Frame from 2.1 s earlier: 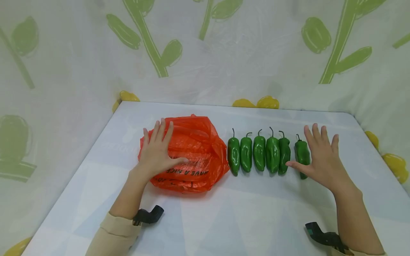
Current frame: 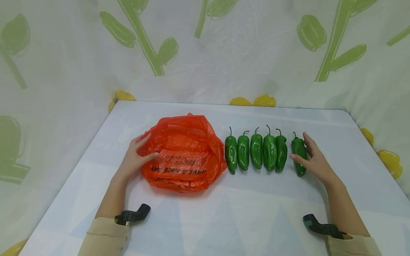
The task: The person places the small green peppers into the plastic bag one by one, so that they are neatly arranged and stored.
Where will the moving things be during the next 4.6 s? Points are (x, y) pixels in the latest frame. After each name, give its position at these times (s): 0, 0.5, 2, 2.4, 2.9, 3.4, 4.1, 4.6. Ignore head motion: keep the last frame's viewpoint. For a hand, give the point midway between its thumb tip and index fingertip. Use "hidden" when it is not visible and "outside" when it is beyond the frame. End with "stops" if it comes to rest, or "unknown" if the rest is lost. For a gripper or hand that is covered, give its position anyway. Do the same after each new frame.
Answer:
small green pepper: (299, 154) (298, 154) (301, 146) (300, 141) (289, 138) (279, 136) (265, 134) (254, 132)
right hand: (299, 144) (298, 146) (300, 142) (298, 138) (288, 136) (278, 134) (264, 132) (253, 132)

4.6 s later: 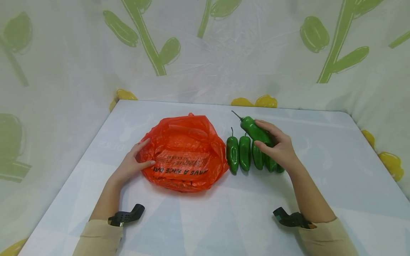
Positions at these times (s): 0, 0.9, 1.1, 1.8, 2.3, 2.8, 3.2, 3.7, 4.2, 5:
small green pepper: (257, 133) (226, 136) (219, 138) (198, 143) (190, 142) (187, 143) (186, 145) (188, 145) (190, 144) (193, 144)
right hand: (255, 133) (222, 136) (215, 139) (194, 144) (186, 143) (182, 143) (181, 145) (184, 144) (187, 142) (189, 141)

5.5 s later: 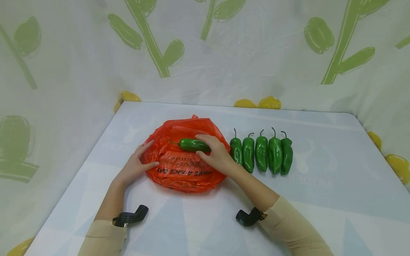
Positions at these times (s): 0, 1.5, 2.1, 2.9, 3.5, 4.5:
right hand: (194, 145) (219, 145) (238, 140) (263, 141) (277, 142) (285, 143)

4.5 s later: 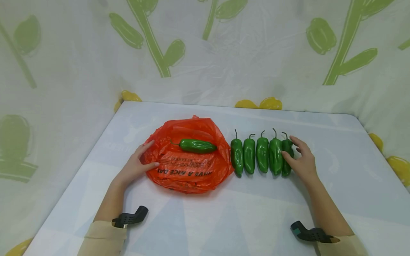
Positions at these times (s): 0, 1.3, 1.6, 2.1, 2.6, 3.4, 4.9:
small green pepper: (288, 156) (295, 149) (294, 149) (290, 146) (284, 142) (263, 135) (213, 143)
right hand: (286, 144) (294, 143) (290, 141) (286, 139) (279, 136) (258, 132) (205, 143)

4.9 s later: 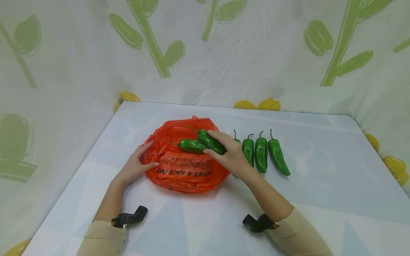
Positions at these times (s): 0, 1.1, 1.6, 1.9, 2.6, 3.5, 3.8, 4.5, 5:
small green pepper: (213, 143) (192, 153) (191, 154) (191, 154) (192, 151) (191, 154) (191, 154) stops
right hand: (205, 143) (183, 155) (182, 155) (182, 154) (184, 149) (181, 152) (180, 153) (187, 154) (196, 151)

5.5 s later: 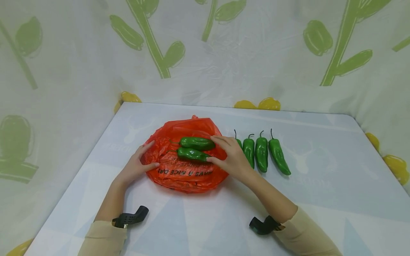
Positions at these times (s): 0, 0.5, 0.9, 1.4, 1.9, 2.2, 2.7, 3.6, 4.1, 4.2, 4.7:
right hand: (208, 150) (222, 147) (232, 145) (253, 143) (268, 142) (271, 142) (274, 144) (275, 147) (277, 147) (277, 146) (277, 143)

